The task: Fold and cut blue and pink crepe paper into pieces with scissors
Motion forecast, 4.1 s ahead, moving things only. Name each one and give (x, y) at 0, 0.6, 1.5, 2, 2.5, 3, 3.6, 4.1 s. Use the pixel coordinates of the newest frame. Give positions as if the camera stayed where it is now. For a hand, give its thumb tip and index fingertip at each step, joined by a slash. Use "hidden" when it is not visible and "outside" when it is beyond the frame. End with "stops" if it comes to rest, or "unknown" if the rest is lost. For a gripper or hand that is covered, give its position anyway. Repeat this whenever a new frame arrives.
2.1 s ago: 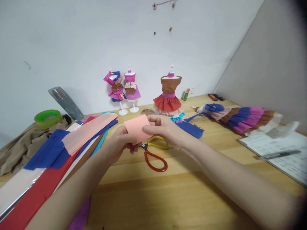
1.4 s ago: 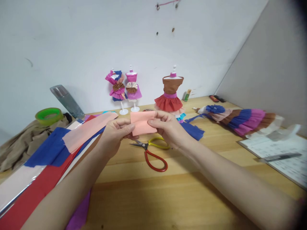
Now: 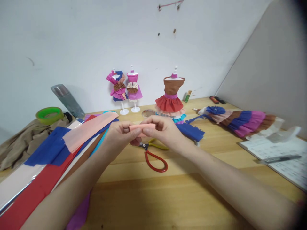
small pink crepe paper piece: (142, 129) (141, 130) (142, 132) (142, 131) (140, 129) (140, 129) (140, 137) (139, 135)
left hand: (147, 129)/(141, 135) (145, 127)/(140, 133) (144, 128)/(143, 131) (144, 128)/(140, 131) (141, 129)/(137, 130) (141, 130)/(136, 132) (142, 135)/(138, 139) (140, 135)/(137, 140)
right hand: (142, 129)/(143, 129) (141, 127)/(149, 130) (141, 133)/(150, 133) (140, 129)/(147, 129) (136, 134)/(144, 134) (141, 130)/(145, 135) (144, 132)/(149, 142) (144, 141)/(149, 151)

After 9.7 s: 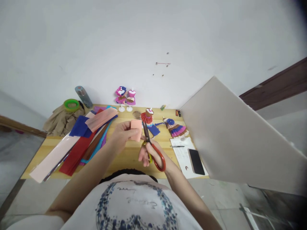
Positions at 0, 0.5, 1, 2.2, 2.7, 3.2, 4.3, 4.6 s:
scissors with red and yellow handles: (150, 148) (150, 147) (152, 143) (155, 130) (157, 130) (153, 131) (152, 125) (154, 128)
left hand: (143, 130)/(141, 129) (141, 126)/(140, 126) (141, 128)/(139, 127) (139, 132)/(139, 131) (136, 130)/(137, 128) (135, 131)/(138, 130) (140, 126)/(139, 128) (138, 125)/(135, 128)
right hand: (146, 142)/(135, 138) (145, 139)/(138, 136) (142, 145)/(141, 136) (140, 130)/(144, 122) (148, 126)/(146, 122) (140, 130)/(141, 120) (137, 124)/(141, 118) (140, 129)/(140, 120)

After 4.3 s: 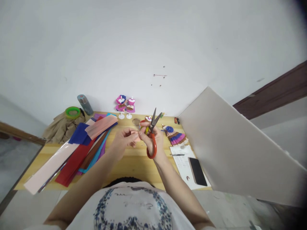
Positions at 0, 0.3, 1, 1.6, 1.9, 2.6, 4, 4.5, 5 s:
scissors with red and yellow handles: (151, 134) (152, 136) (149, 143) (148, 144) (149, 144) (152, 139) hidden hidden (144, 137)
left hand: (140, 134)/(138, 136) (137, 133)/(135, 137) (137, 134)/(135, 135) (137, 135)/(134, 136) (137, 134)/(134, 137) (134, 133)/(133, 137) (131, 132)/(134, 138) (129, 131)/(130, 141) (126, 131)/(125, 141)
right hand: (137, 132)/(140, 126) (140, 137)/(140, 128) (135, 147)/(140, 137) (135, 147)/(141, 139) (134, 147)/(142, 142) (140, 137)/(142, 135) unknown

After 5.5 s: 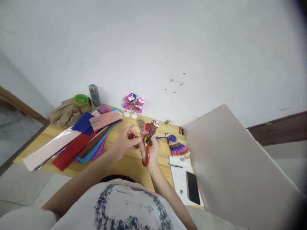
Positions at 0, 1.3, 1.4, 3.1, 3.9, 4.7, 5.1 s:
scissors with red and yellow handles: (148, 142) (153, 141) (154, 141) (145, 150) stops
right hand: (138, 138)/(141, 135) (144, 136)/(145, 134) (143, 136)/(145, 134) (141, 147)/(134, 143) (140, 146)/(134, 145) stops

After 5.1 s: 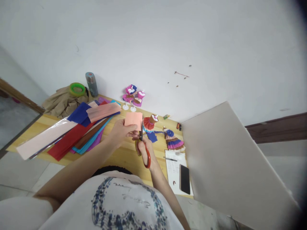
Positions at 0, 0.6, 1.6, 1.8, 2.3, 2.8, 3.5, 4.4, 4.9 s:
right hand: (139, 140)/(132, 140) (137, 141)/(134, 144) (137, 142)/(136, 146) (138, 143)/(137, 147) (138, 143)/(138, 148) (138, 142)/(139, 148) stops

